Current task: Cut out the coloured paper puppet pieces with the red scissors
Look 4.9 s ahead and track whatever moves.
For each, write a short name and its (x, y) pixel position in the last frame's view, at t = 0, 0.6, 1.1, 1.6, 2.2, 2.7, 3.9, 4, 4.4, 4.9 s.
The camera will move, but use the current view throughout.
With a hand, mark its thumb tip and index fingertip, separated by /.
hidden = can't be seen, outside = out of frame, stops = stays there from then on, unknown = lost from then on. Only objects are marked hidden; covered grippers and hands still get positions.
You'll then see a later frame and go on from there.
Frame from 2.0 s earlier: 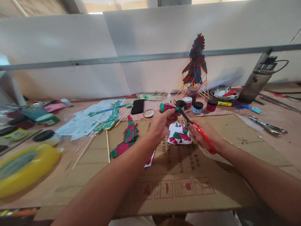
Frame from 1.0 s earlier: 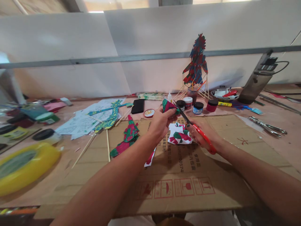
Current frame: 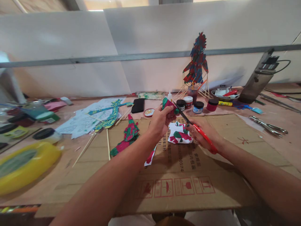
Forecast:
trimmed green and magenta puppet piece: (171, 107) (172, 108) (172, 108) (173, 108) (174, 108) (173, 109) (174, 112) stops

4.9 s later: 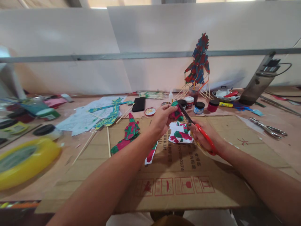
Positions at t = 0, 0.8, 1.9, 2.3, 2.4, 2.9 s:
red-handled scissors: (195, 126) (195, 125) (201, 118) (199, 118) (199, 120) (199, 125)
trimmed green and magenta puppet piece: (177, 112) (176, 116) (175, 111) (177, 112) (170, 109) (134, 135)
left hand: (180, 107)/(176, 109) (181, 115)/(180, 112) (181, 113)/(179, 112) (181, 115)/(178, 116) (175, 113)/(172, 113) (143, 126)/(139, 121)
right hand: (186, 124)/(189, 132) (185, 125)/(182, 126) (188, 118)/(190, 121) (189, 120)/(189, 118) unknown

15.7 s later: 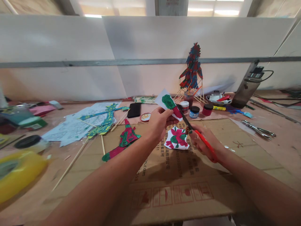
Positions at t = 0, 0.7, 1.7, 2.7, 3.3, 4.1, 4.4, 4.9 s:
white paper strip with green and magenta shape: (170, 104) (170, 106) (171, 107) (170, 106) (171, 107) (173, 108) (172, 109) (175, 110)
left hand: (176, 111)/(171, 111) (175, 110)/(171, 110) (175, 112)/(174, 111) (175, 111)/(173, 110) (176, 112)/(174, 111) (178, 114)/(176, 114) (177, 114)/(175, 114) (179, 117)/(178, 115)

